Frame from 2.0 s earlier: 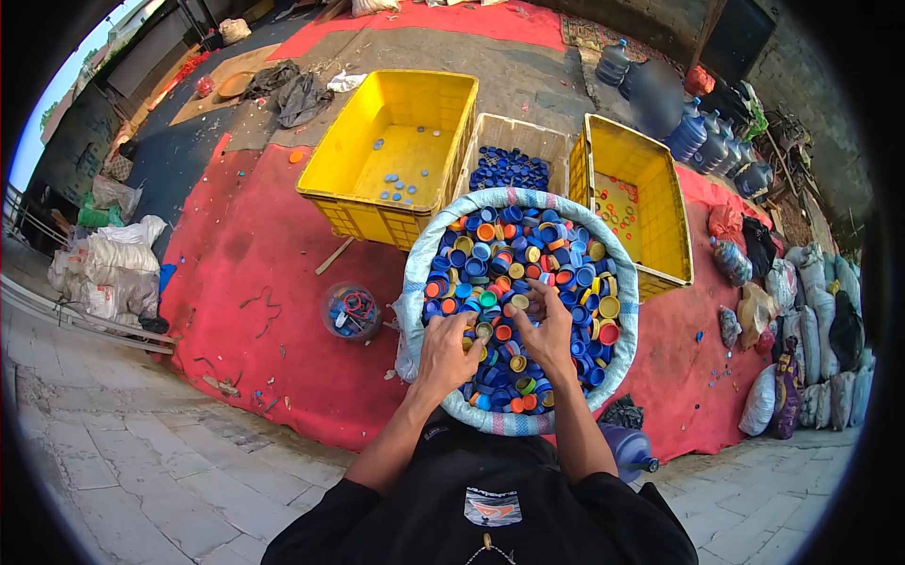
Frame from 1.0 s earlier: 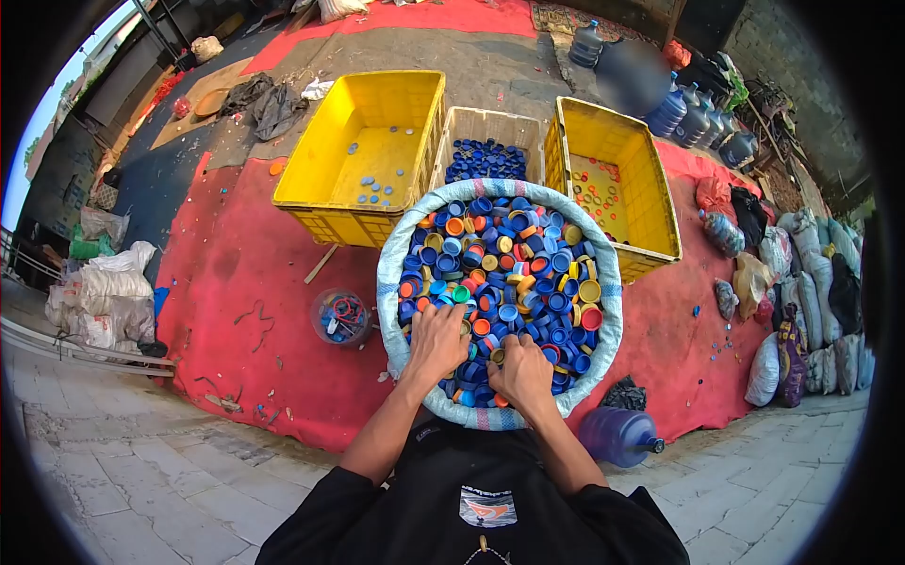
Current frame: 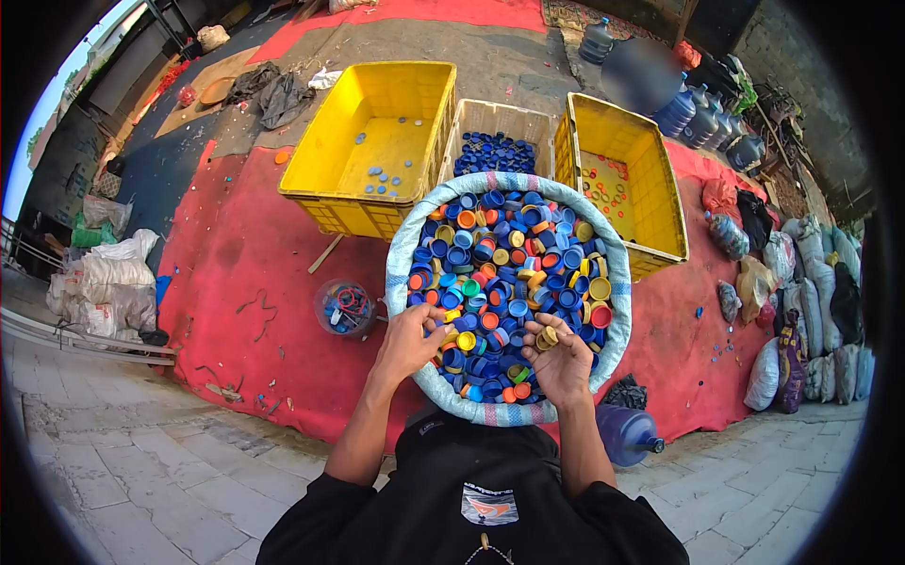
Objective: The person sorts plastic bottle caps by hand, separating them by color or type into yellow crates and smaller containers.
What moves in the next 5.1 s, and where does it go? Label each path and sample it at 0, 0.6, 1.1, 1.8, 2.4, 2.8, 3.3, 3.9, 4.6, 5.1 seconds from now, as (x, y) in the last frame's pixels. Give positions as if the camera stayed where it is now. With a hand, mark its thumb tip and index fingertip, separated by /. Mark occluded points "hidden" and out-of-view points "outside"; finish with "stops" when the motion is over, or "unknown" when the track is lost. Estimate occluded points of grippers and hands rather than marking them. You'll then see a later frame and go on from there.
gold bottle cap: (546, 338) (538, 342) (524, 338) (548, 333) (668, 257) hidden hidden hidden hidden hidden
gold bottle cap: hidden (428, 320) (475, 339) (583, 271) (642, 228) hidden hidden hidden hidden hidden
yellow bottle cap: (448, 336) (470, 320) (500, 320) (511, 313) (659, 226) hidden hidden hidden hidden hidden
left hand: (452, 327)/(442, 320) (457, 316)/(455, 314) (487, 312)/(498, 311) (508, 292)/(513, 293) (650, 197)/(654, 212) (540, 182)/(561, 195) (435, 286)/(444, 293) (470, 297)/(465, 290) (491, 282)/(494, 269) (445, 305)/(449, 289)
right hand: (562, 331)/(543, 316) (516, 349)/(521, 325) (492, 338)/(512, 308) (521, 328)/(539, 315) (687, 252)/(671, 241) (665, 293)/(666, 286) (570, 301)/(582, 277) (556, 300)/(564, 273) (603, 328)/(590, 312) (564, 314)/(581, 295)

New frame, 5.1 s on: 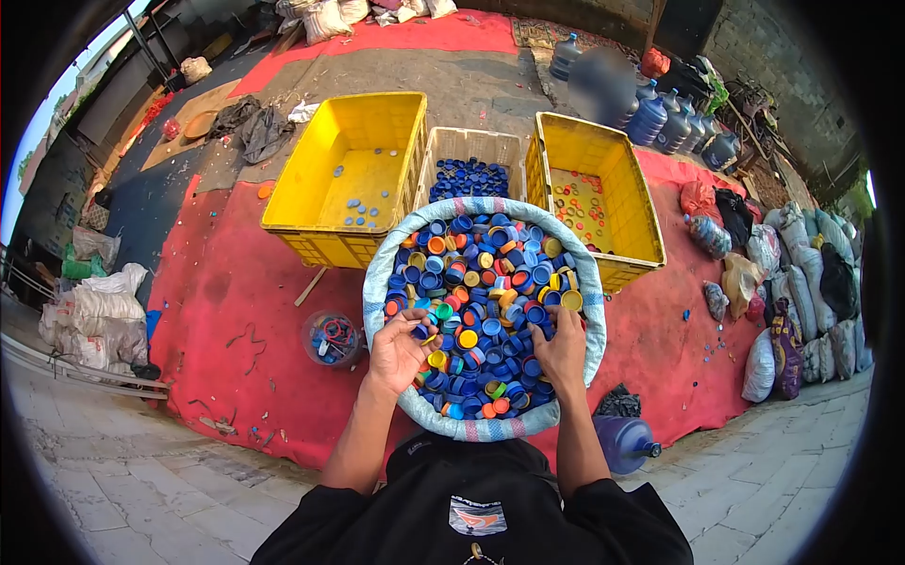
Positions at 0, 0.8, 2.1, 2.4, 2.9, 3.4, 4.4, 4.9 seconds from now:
gold bottle cap: hidden hidden hidden hidden hidden (495, 293) (519, 275) (544, 341)
left hand: (417, 326)/(420, 311) (483, 318)/(467, 296) (425, 151)/(454, 159) (391, 204)/(414, 200) (394, 313)/(401, 310) (405, 334)/(409, 332) (458, 302)/(454, 284) (467, 288)/(479, 267)
right hand: (535, 328)/(551, 309) (537, 329)/(552, 313) (526, 186)/(509, 178) (552, 253)/(560, 233) (572, 323)/(570, 307) (501, 307)/(507, 292) (523, 272)/(523, 261) (552, 329)/(542, 322)

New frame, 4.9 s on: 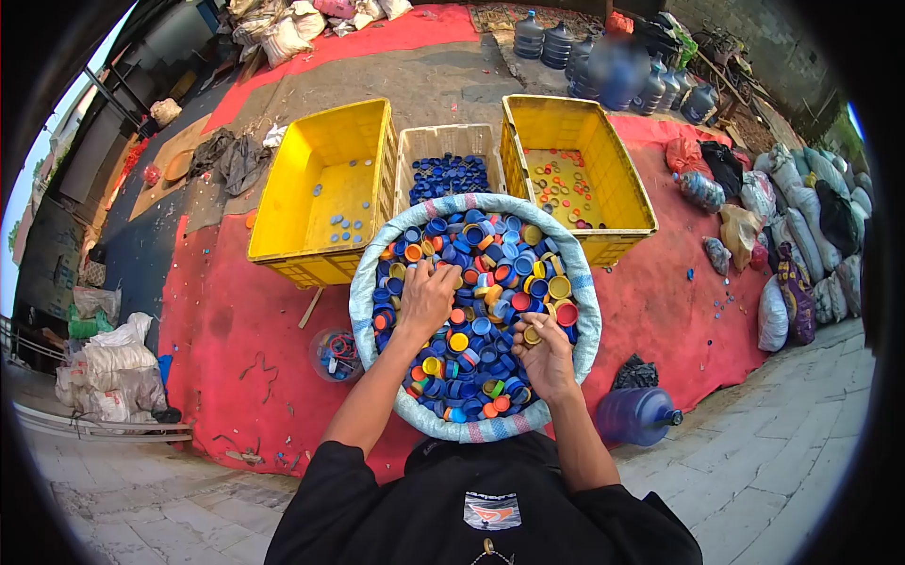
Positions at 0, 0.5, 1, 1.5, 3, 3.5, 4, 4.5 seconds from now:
gold bottle cap: hidden hidden hidden hidden hidden (450, 374) (453, 363) (455, 352)
yellow bottle cap: hidden hidden hidden hidden (499, 322) (523, 362) (523, 353) (524, 345)
left hand: (450, 291)/(457, 268) (467, 338)/(469, 324) (450, 359)/(454, 353) (458, 369)/(457, 355) (486, 397)/(497, 374) (484, 375)/(477, 351) (455, 358)/(458, 355) (446, 326)/(462, 329)
right hand: (538, 322)/(527, 316) (476, 357)/(483, 319) (465, 384)/(464, 355) (468, 387)/(469, 357) (496, 328)/(501, 329) (526, 358)/(515, 339) (467, 381)/(466, 349) (521, 350)/(518, 322)

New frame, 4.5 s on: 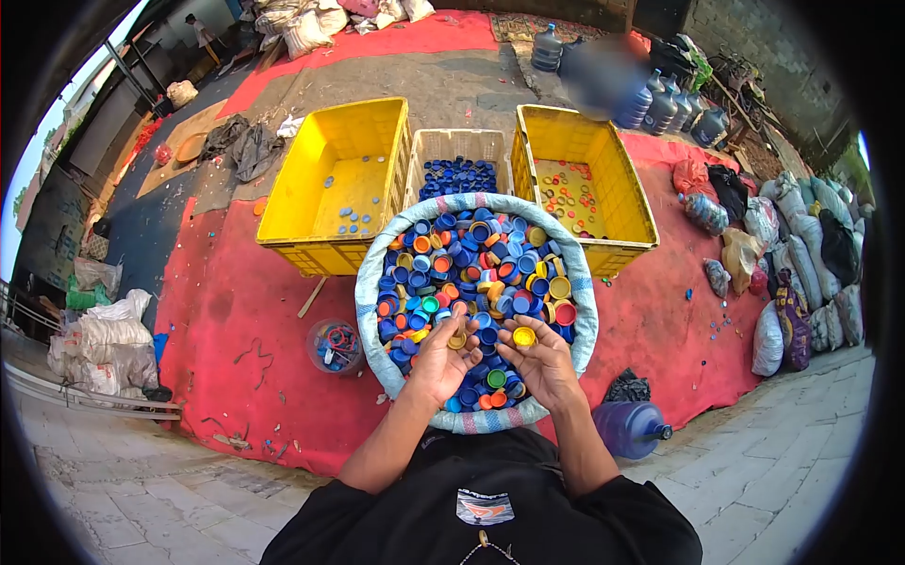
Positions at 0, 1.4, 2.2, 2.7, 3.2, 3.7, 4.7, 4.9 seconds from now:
handful of blue bottle caps: hidden hidden hidden (562, 355) (551, 356) (527, 355) (480, 354) (480, 346)
handful of blue bottle caps: hidden hidden hidden hidden (480, 321) (397, 367) hidden hidden
left hand: (450, 313)/(465, 317) (421, 323)/(427, 313) (488, 351)/(484, 311) (495, 345)/(498, 312) (485, 331)/(481, 310) (384, 339)/(393, 347) (432, 387)/(436, 360) (433, 383)/(436, 360)
right hand: (520, 341)/(519, 315) (552, 325)/(558, 309) (531, 311)/(542, 292) (578, 353)/(568, 336) (560, 352)/(558, 333) (475, 378)/(482, 353) (489, 338)/(473, 333) (500, 339)/(476, 332)

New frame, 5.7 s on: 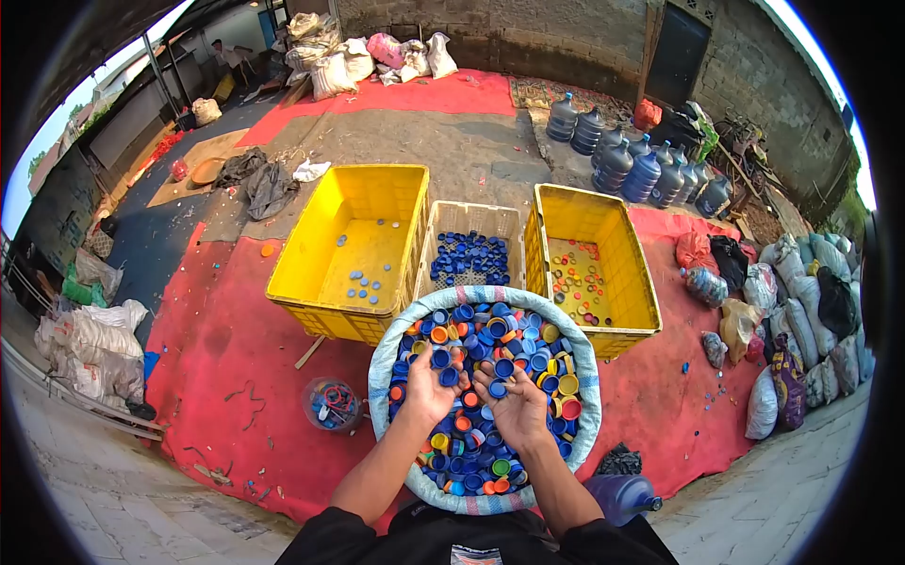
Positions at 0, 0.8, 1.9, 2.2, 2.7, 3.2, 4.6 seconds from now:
left hand: (431, 344)/(447, 347) (398, 359)/(404, 383) (424, 437)/(414, 427) (426, 440)/(437, 419) (438, 441)/(441, 425) (433, 410)/(434, 413) (438, 430)/(448, 420)
right hand: (511, 386)/(500, 362) (542, 394)/(548, 371) (474, 457)/(459, 438) (483, 455)/(470, 444) (491, 456)/(480, 443) (480, 453)/(488, 436) (543, 393)/(555, 375)

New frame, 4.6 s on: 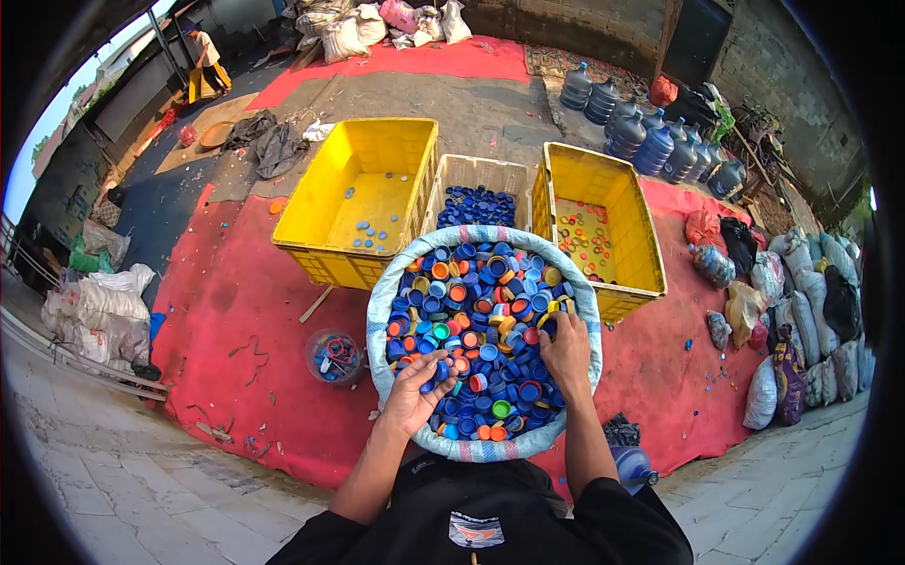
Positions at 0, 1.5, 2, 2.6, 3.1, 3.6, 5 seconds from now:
blue bottle cap: hidden hidden hidden (451, 351) (471, 365) (478, 371) (452, 364)
left hand: (433, 363)/(444, 354) (365, 275)/(378, 300) (374, 362)/(379, 363) (450, 357)/(446, 346) (484, 371)/(466, 346) (486, 378)/(487, 353) (434, 361)/(438, 355)
right hand: (542, 334)/(556, 316) (527, 321)/(538, 300) (470, 350)/(470, 319) (450, 367)/(464, 336) (496, 383)/(485, 354) (515, 362)/(488, 352) (444, 379)/(460, 333)

